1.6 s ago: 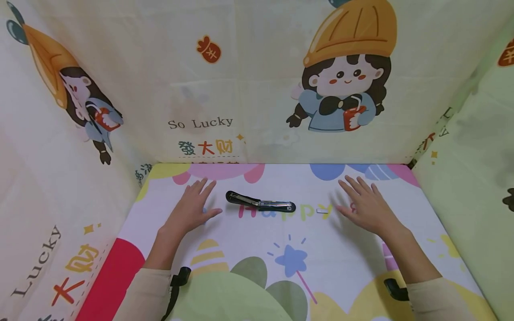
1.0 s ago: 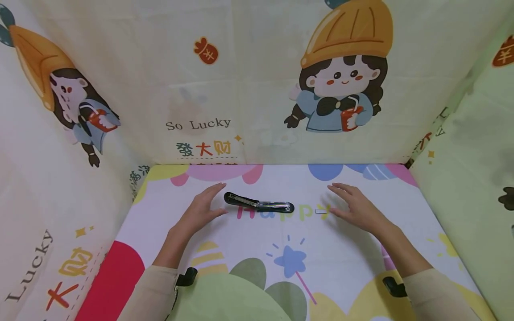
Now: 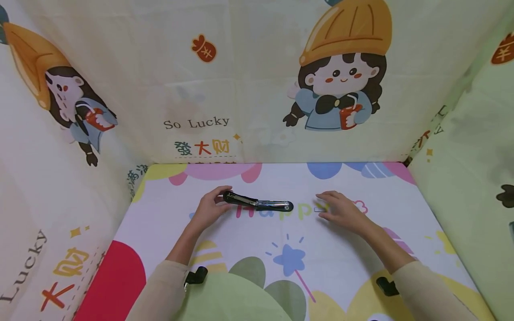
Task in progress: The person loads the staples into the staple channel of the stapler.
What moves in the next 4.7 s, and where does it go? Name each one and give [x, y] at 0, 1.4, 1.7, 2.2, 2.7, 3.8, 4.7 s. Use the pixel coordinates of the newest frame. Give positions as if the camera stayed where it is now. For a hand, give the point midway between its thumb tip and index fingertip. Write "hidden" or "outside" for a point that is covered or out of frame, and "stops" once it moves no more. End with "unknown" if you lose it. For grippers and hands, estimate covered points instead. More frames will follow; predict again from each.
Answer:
silver strip of staples: [320, 210] [319, 209] [318, 210] [311, 207] [299, 202] [271, 202] [271, 204]
right hand: [319, 207] [318, 212] [318, 212] [312, 209] [298, 205] [270, 204] [269, 207]

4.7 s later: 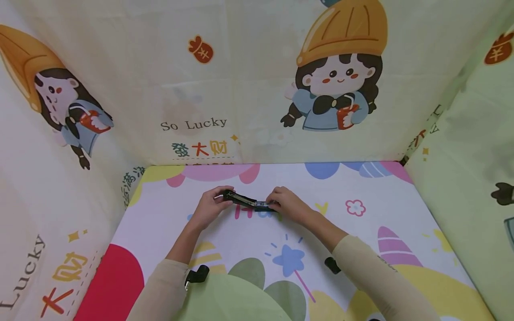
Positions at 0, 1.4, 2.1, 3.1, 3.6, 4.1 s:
right hand: [268, 208] [267, 209] [276, 208] [288, 207] stops

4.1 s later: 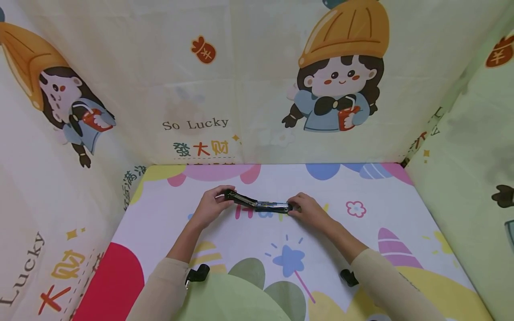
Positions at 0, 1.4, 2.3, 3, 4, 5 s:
black stapler: [257, 204] [265, 203] [273, 202] [276, 203] stops
left hand: [232, 196] [255, 192] [275, 195] [282, 200] [279, 203] [280, 204]

